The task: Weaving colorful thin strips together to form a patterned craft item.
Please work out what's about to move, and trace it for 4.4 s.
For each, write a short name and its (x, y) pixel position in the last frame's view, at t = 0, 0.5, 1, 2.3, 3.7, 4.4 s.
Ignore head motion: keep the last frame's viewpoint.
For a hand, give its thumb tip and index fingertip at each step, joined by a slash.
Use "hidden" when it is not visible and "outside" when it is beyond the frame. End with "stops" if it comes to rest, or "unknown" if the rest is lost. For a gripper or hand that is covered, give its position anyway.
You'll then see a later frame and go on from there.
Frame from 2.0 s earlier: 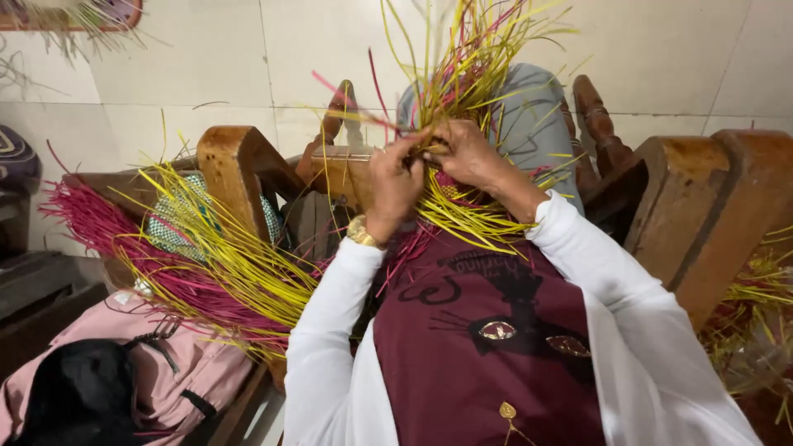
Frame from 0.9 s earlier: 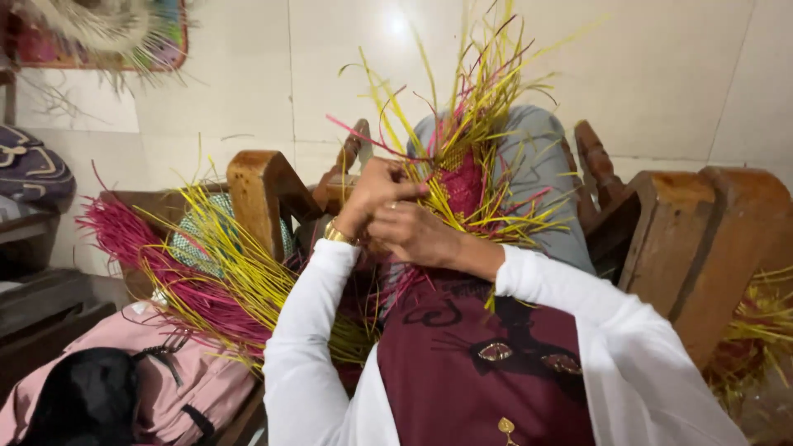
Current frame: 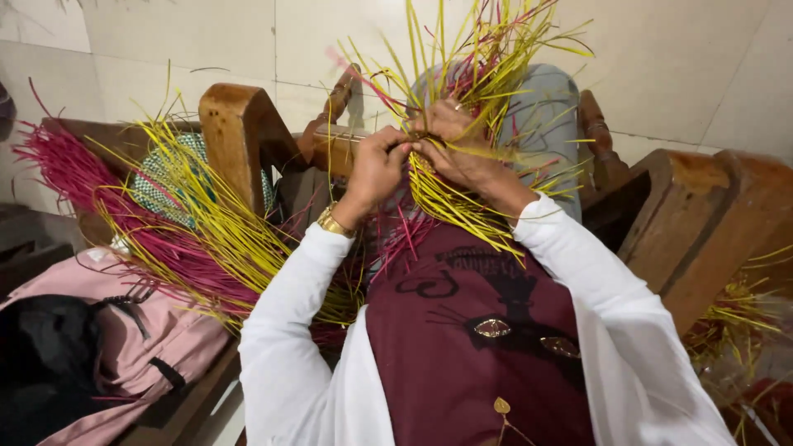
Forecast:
left hand: (409, 144)/(414, 143) (404, 138)/(413, 136) (414, 147)/(417, 142) (415, 141)/(419, 141) (421, 139)/(416, 148) (436, 130)/(435, 128)
right hand: (409, 141)/(408, 134) (420, 162)/(413, 155) (418, 142)/(407, 129) (422, 136)/(425, 133) (433, 139)/(431, 137) (439, 133)/(439, 128)

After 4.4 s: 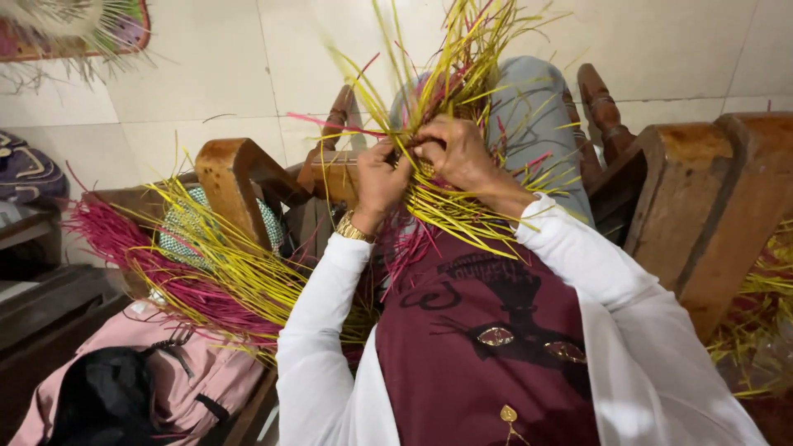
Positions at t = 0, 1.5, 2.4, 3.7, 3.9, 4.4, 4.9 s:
left hand: (416, 145)/(414, 142) (416, 147)/(414, 128) (392, 153)/(394, 154) (401, 156)/(404, 152) (403, 154)/(403, 143) (410, 147)/(410, 148) (409, 151)/(412, 151)
right hand: (418, 147)/(418, 143) (417, 147)/(419, 138) (412, 158)/(390, 143) (405, 150)/(401, 143) (401, 148)/(409, 142) (410, 142)/(405, 137) (409, 136)/(402, 138)

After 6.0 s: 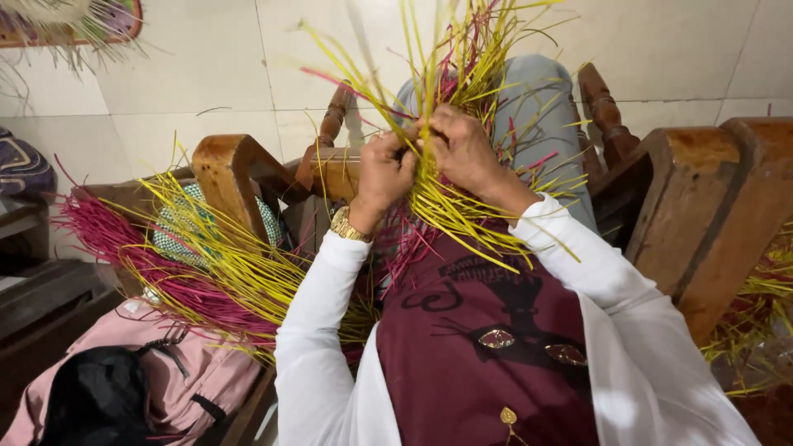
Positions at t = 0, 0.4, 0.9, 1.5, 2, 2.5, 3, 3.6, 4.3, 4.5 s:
left hand: (420, 145)/(425, 132) (420, 149)/(418, 145) (420, 143)/(421, 137) (421, 138)/(415, 137) (415, 148)/(425, 141) (414, 151)/(410, 144) (388, 153)/(397, 155) (404, 153)/(409, 154) (401, 144)/(408, 153) (405, 147)/(411, 146)
right hand: (425, 137)/(423, 131) (426, 133)/(423, 133) (421, 146)/(421, 144) (423, 195)/(403, 213) (428, 144)/(422, 137) (362, 219)/(364, 220) (410, 158)/(387, 148) (392, 154)/(398, 149) (409, 175)/(407, 156) (411, 141)/(404, 140)

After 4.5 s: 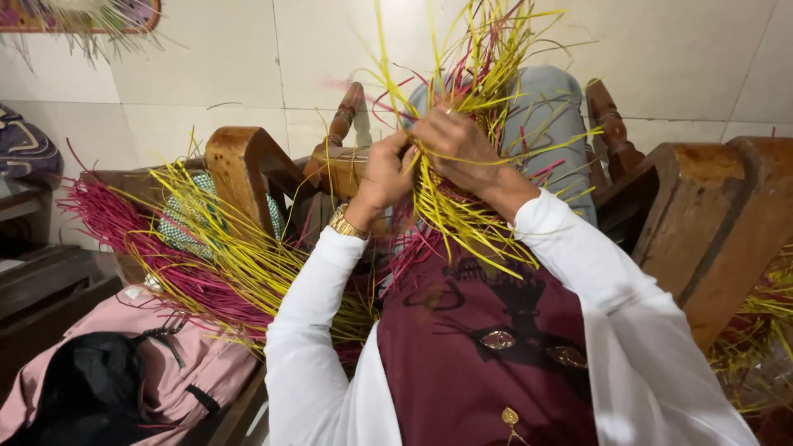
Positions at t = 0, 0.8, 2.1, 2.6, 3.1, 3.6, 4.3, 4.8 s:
left hand: (416, 147)/(422, 146) (420, 139)/(422, 144) (424, 141)/(426, 146) (428, 142)/(430, 135) stops
right hand: (421, 141)/(415, 140) (420, 147)/(419, 145) (441, 163)/(430, 146) (435, 141)/(440, 140) (431, 164)/(419, 172) (447, 151)/(436, 146) (431, 144)/(422, 137) (364, 229)/(368, 230)

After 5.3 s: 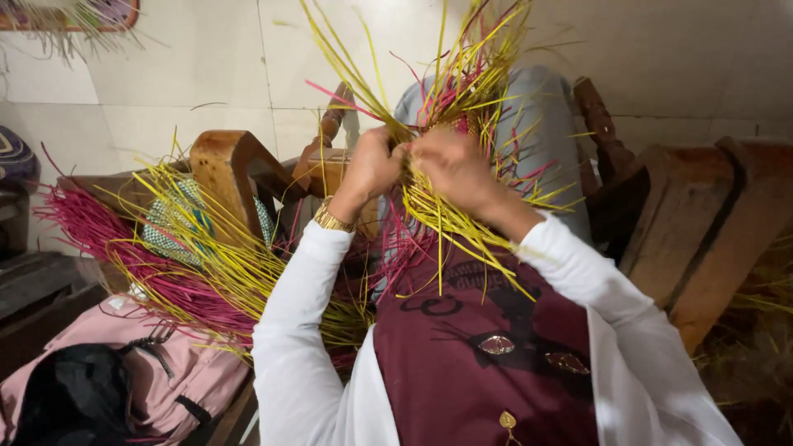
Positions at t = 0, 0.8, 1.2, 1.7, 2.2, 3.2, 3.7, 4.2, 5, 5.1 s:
left hand: (408, 146)/(403, 148) (404, 152)/(412, 148) (403, 148)/(412, 145) (407, 144)/(414, 144) (421, 140)/(424, 143) (416, 140)/(418, 139) (417, 138)/(422, 139) (419, 142)/(420, 139) (407, 139)/(411, 140) (423, 143)/(424, 140)
right hand: (418, 160)/(411, 155) (408, 145)/(406, 148) (404, 150)/(406, 144) (406, 136)/(416, 132) (413, 130)/(413, 127) (413, 143)/(406, 143) (435, 155)/(422, 163) (425, 139)/(426, 138) (435, 191)/(427, 197) (439, 200)/(429, 208)

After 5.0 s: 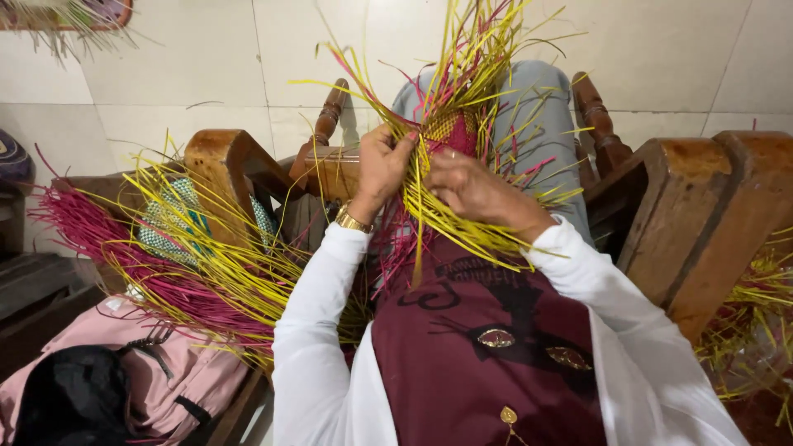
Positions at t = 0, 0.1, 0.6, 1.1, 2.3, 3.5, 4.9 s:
left hand: (403, 135)/(407, 136) (419, 139)/(421, 136) (419, 139)/(424, 134) (428, 134)/(429, 124) (402, 143)/(406, 142) (406, 143)/(398, 148) (411, 135)/(415, 127)
right hand: (432, 187)/(424, 193) (436, 196)/(426, 205) (429, 139)/(419, 136) (427, 134)/(428, 126) (418, 131)/(402, 123) (425, 134)/(414, 128) (424, 140)/(425, 131)

